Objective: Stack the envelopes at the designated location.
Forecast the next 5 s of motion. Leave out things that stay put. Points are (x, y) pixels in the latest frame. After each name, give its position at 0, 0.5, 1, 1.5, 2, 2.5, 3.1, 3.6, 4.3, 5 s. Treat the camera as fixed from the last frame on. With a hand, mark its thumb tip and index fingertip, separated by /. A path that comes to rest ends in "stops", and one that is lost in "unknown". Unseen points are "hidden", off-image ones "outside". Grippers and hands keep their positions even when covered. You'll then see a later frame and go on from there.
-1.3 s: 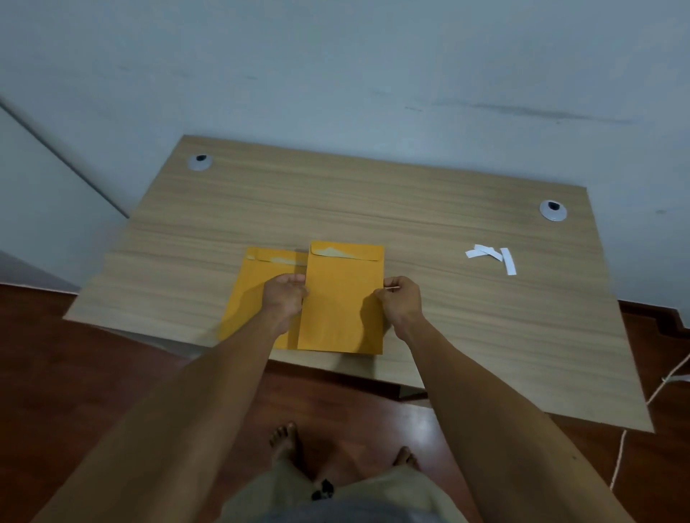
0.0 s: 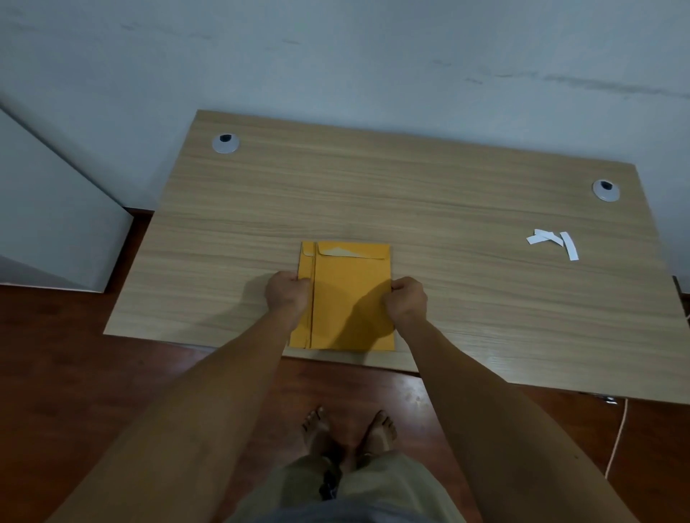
yellow envelope: (353, 295) (353, 284) (379, 204) (380, 222) (391, 205) (461, 211) outside outside outside outside
left hand: (305, 284)/(304, 284) (331, 269)/(324, 258) (348, 198)/(348, 188) (354, 225)/(349, 226) (367, 200)/(368, 202) (437, 198)/(435, 199) (689, 337)/(683, 331) outside outside outside
right hand: (393, 298)/(393, 284) (377, 284)/(393, 275) (418, 211)/(417, 200) (407, 230)/(409, 220) (423, 210)/(430, 210) (499, 226)/(506, 224) outside outside outside outside

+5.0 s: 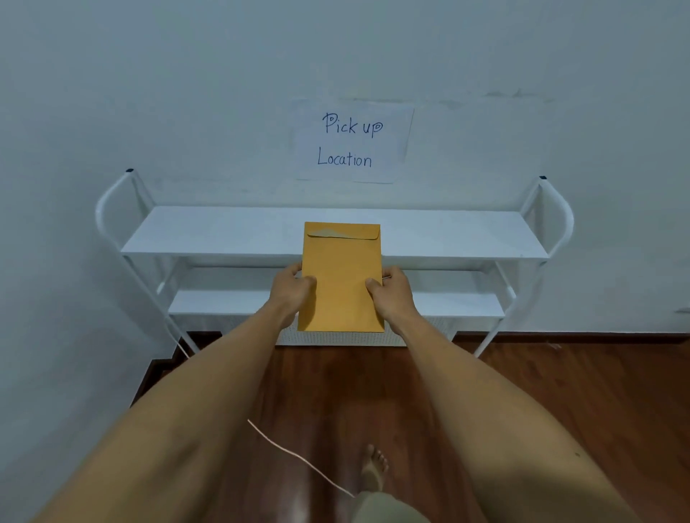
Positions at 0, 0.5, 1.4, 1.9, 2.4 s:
yellow envelope: (342, 277) (354, 232) (346, 230) stops
left hand: (311, 278)/(313, 263) (334, 224)/(322, 221) (324, 219)/(321, 226) (318, 223)/(319, 224) (311, 223)/(308, 216)
right hand: (371, 278)/(376, 275) (384, 232)/(381, 233) (378, 234)/(375, 236) (379, 231)/(375, 229) (383, 222)/(387, 212)

